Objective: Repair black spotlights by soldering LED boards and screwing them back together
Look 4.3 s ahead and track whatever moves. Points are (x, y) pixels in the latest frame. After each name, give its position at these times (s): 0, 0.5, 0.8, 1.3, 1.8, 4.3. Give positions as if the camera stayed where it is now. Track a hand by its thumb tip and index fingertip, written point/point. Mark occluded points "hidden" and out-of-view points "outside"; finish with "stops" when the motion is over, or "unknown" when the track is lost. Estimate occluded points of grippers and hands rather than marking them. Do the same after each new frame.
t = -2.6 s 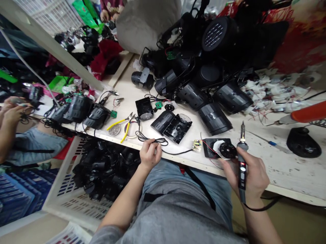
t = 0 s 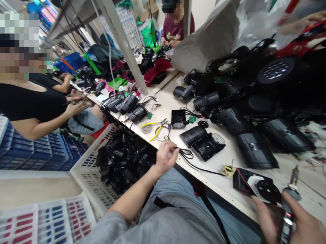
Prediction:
soldering iron: (289, 210) (290, 216) (291, 217) (291, 217) (291, 216) hidden
black power cable: (181, 152) (182, 152) (182, 151) (175, 144) stops
small yellow driver board: (228, 171) (228, 171) (229, 171) (216, 174) (215, 174) (220, 172)
left hand: (176, 148)/(176, 147) (176, 151)/(177, 153) (202, 174)/(205, 168) (195, 164)/(189, 165) (194, 165)/(188, 166) outside/(235, 224)
right hand: (250, 193)/(289, 189) (251, 192)/(294, 193) (254, 193)/(293, 193) (254, 192)/(287, 191) (255, 193)/(289, 190) unknown

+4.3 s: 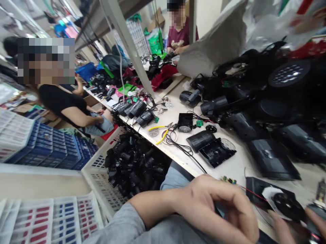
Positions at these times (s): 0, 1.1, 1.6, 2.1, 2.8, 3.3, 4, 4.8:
soldering iron: hidden hidden hidden (309, 235) (314, 231) (316, 230) hidden hidden
black pattern disc: hidden hidden hidden (285, 202) (285, 200) (287, 201) (281, 197) (281, 197)
left hand: outside/(246, 235) (251, 217)/(246, 203) (245, 213)/(248, 207) (244, 210)/(247, 209) (259, 207)/(266, 211) (252, 215)/(264, 222) (250, 213)/(257, 217) (252, 216)/(254, 218)

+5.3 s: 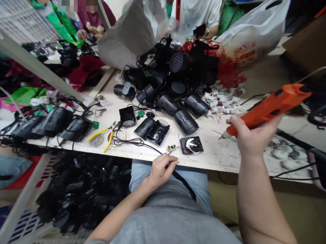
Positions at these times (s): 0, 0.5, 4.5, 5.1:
orange electric screwdriver: (267, 110) (267, 127) hidden hidden
left hand: (176, 161)/(177, 162) (196, 154)/(194, 134) (158, 177)/(158, 177) (157, 173)/(158, 171)
right hand: (227, 115)/(257, 103) (316, 128)/(243, 116) unknown

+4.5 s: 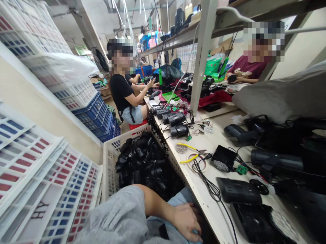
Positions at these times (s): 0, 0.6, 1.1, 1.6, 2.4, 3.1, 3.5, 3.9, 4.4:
left hand: (193, 243)/(193, 242) (198, 238)/(198, 235) (196, 239)/(196, 238) outside outside outside outside outside outside

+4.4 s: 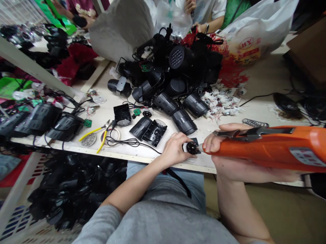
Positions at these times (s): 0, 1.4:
right hand: (325, 180)/(230, 129) (301, 176)/(229, 130)

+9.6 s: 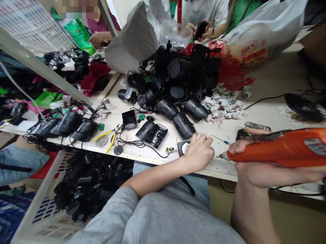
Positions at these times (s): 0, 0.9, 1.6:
black mounting plate with white motor: (185, 148) (192, 149) (187, 149)
left hand: (209, 150)/(206, 153) (197, 158)/(193, 149) (184, 154)/(177, 142)

